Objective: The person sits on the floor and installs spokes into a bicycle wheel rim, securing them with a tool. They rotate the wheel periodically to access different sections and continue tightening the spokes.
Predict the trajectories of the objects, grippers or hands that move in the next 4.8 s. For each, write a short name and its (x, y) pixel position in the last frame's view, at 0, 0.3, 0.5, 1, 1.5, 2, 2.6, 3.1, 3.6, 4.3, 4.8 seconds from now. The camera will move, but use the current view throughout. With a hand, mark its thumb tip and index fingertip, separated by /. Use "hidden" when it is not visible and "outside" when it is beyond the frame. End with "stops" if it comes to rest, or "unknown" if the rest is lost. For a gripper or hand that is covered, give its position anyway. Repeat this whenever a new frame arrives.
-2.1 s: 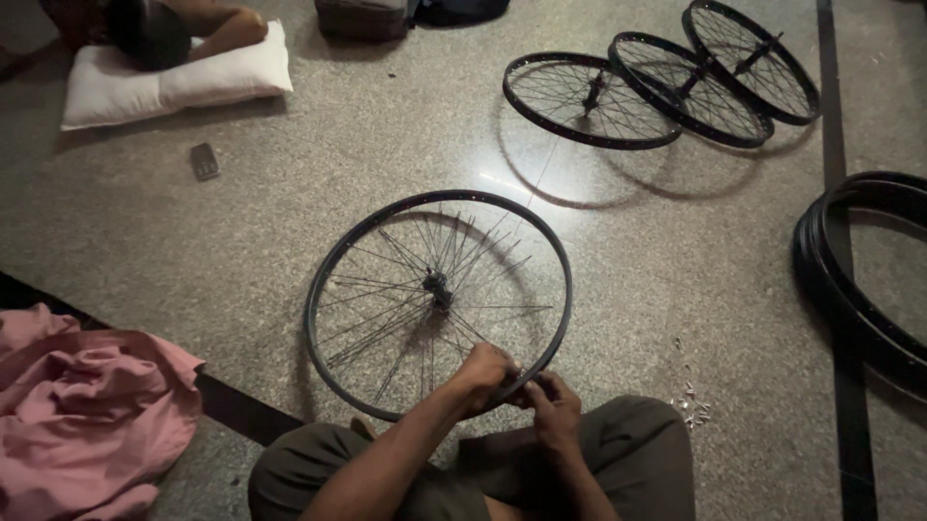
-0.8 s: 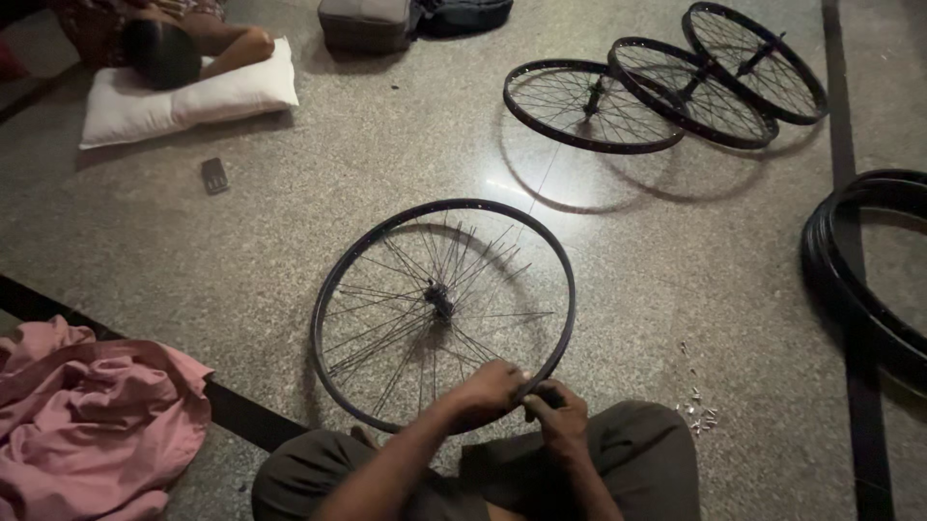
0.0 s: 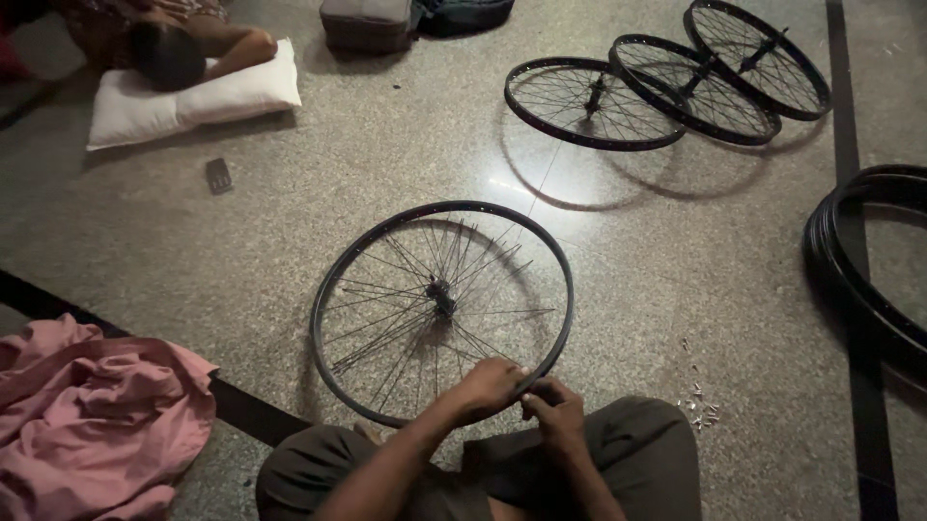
left hand: (521, 368)/(515, 383) (523, 374)/(515, 388) (516, 390)/(506, 394) (512, 389)/(509, 400) (492, 392)/(487, 391) (454, 322)/(462, 336) (476, 345)/(457, 331) (470, 347)/(457, 339) (470, 359)/(462, 354) (484, 339)/(484, 334) (491, 381)/(485, 374)
right hand: (524, 395)/(523, 387) (525, 399)/(523, 391) (520, 403)/(518, 399) (518, 402)/(519, 400) (487, 319)/(485, 303) (483, 335)/(486, 327) (468, 289)/(466, 295) (507, 317)/(491, 324) (484, 354)/(489, 339) (489, 386)/(489, 386) (552, 394)/(554, 384)

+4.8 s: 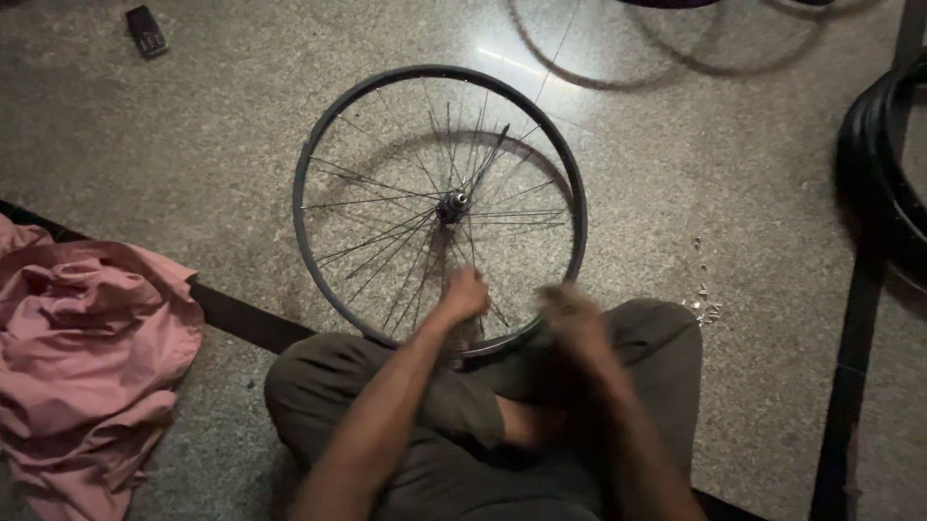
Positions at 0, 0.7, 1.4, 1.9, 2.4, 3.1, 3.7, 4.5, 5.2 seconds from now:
partly laced black bicycle wheel: (446, 210) (436, 215) (421, 203) (419, 203) (424, 206) (420, 202) stops
left hand: (483, 284)/(478, 277) (503, 309)/(497, 314) (507, 274)/(505, 283) (504, 271)/(501, 280) (508, 271)/(507, 281) (508, 274)/(502, 278) (510, 275)/(504, 292) (501, 291)/(496, 292) (503, 288)/(493, 292)
right hand: (548, 302)/(550, 292) (675, 293)/(698, 276) (682, 320)/(681, 311) (774, 308)/(752, 306) (553, 307)/(548, 296) (515, 306)/(515, 300) (514, 307)/(518, 301) (508, 304)/(517, 299) (505, 307)/(511, 295)

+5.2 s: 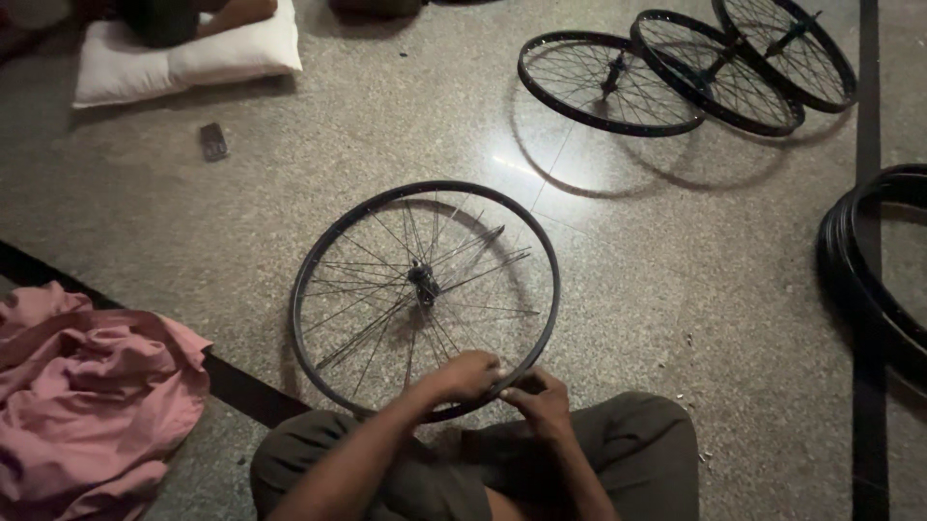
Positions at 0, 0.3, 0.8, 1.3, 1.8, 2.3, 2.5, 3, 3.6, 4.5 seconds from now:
left hand: (502, 373)/(492, 377) (502, 373)/(494, 376) (502, 377)/(498, 385) (496, 378)/(482, 391) (472, 384)/(460, 377) (500, 379)/(494, 383) (498, 381)/(494, 383) (508, 366)/(503, 367) (511, 366)/(504, 368) (505, 367)/(494, 361)
right hand: (504, 393)/(509, 381) (507, 392)/(509, 382) (553, 370)/(548, 368) (554, 376)/(554, 361) (546, 378)/(545, 364) (534, 377)/(530, 377) (539, 378)/(536, 373) (529, 389)/(526, 385) (522, 392)/(526, 385) (518, 387)/(520, 383)

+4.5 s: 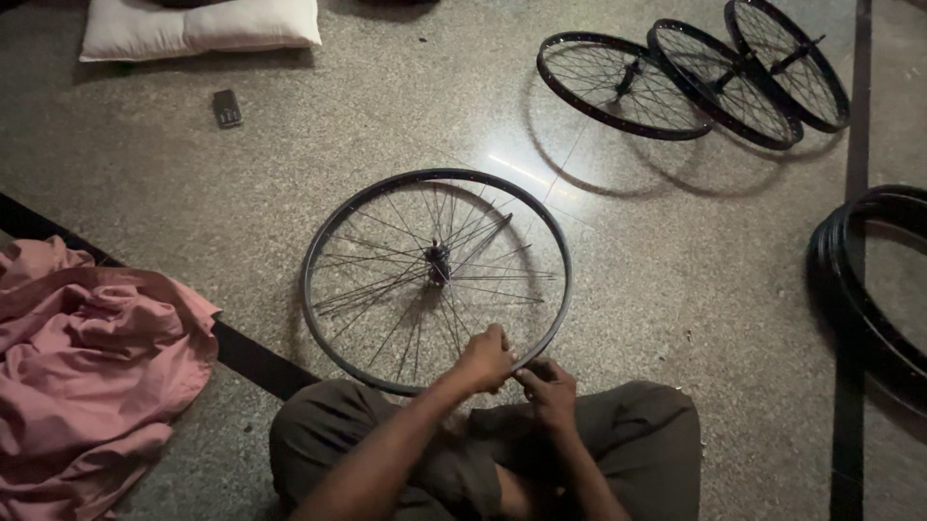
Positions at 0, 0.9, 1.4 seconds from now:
left hand: (510, 351)/(499, 345) (517, 353)/(503, 361) (515, 358)/(499, 365)
right hand: (520, 371)/(522, 368) (522, 374)/(521, 371) (559, 366)/(557, 354)

